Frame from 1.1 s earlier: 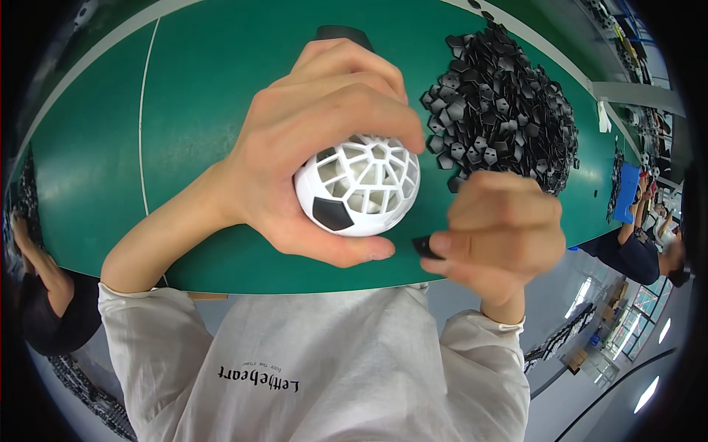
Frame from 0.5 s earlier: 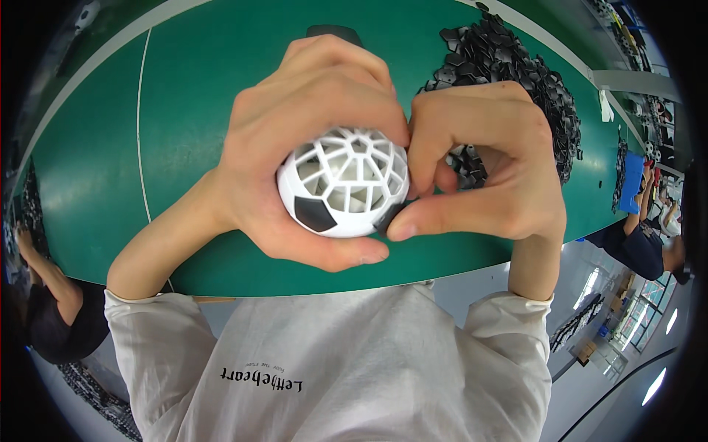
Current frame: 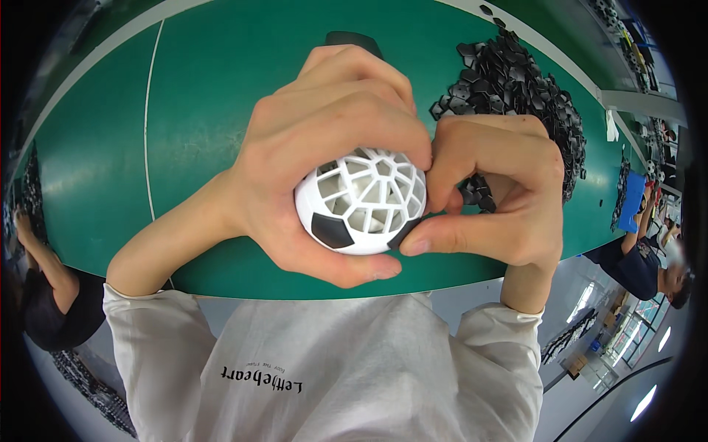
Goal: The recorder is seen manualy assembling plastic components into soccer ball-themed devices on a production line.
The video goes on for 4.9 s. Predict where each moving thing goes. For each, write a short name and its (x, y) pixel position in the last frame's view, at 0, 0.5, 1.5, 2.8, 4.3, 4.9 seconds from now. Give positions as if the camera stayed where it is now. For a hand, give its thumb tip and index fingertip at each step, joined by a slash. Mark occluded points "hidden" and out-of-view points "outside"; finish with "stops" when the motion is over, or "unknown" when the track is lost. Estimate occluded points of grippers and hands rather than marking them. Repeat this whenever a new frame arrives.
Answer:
soccer ball fan with black handle: (361, 190) (228, 41) (276, 178) (244, 194) (195, 99) outside
black plastic pentagon piece: (403, 233) (341, 216) (241, 188) (302, 182) hidden hidden
black plastic pentagon piece: hidden hidden (403, 186) (320, 192) hidden hidden
left hand: (374, 246)/(415, 152) (122, 28)/outside (295, 218)/(299, 109) (314, 224)/(354, 145) (230, 134)/(214, 74) (196, 17)/outside
right hand: (403, 247)/(433, 205) (507, 130)/(511, 130) (403, 189)/(428, 184) (351, 187)/(328, 167) (279, 129)/(257, 73) outside

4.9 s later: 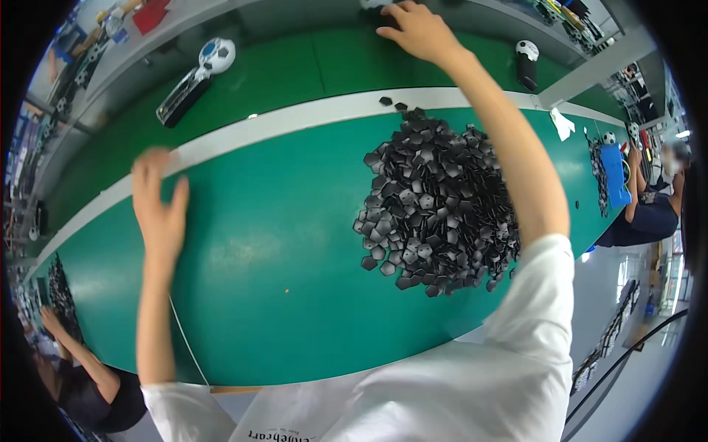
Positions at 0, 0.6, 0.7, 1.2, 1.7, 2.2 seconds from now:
soccer ball fan with black handle: (378, 4) (408, 19) stops
soccer ball fan with black handle: (202, 73) (248, 45) (235, 70) (183, 250) (190, 293) (171, 339)
black plastic pentagon piece: hidden hidden hidden hidden (282, 285) (231, 310)
left hand: (180, 183)/(170, 155) (255, 79)/(241, 34) (248, 116)/(228, 53) (213, 212)/(192, 144) (217, 288)/(182, 226) (207, 342)/(209, 242)
right hand: (384, 40)/(393, 12) (444, 139)/(447, 130) (441, 131)/(449, 126) (404, 202)/(398, 189) (291, 287)/(287, 278) (242, 303)/(230, 298)

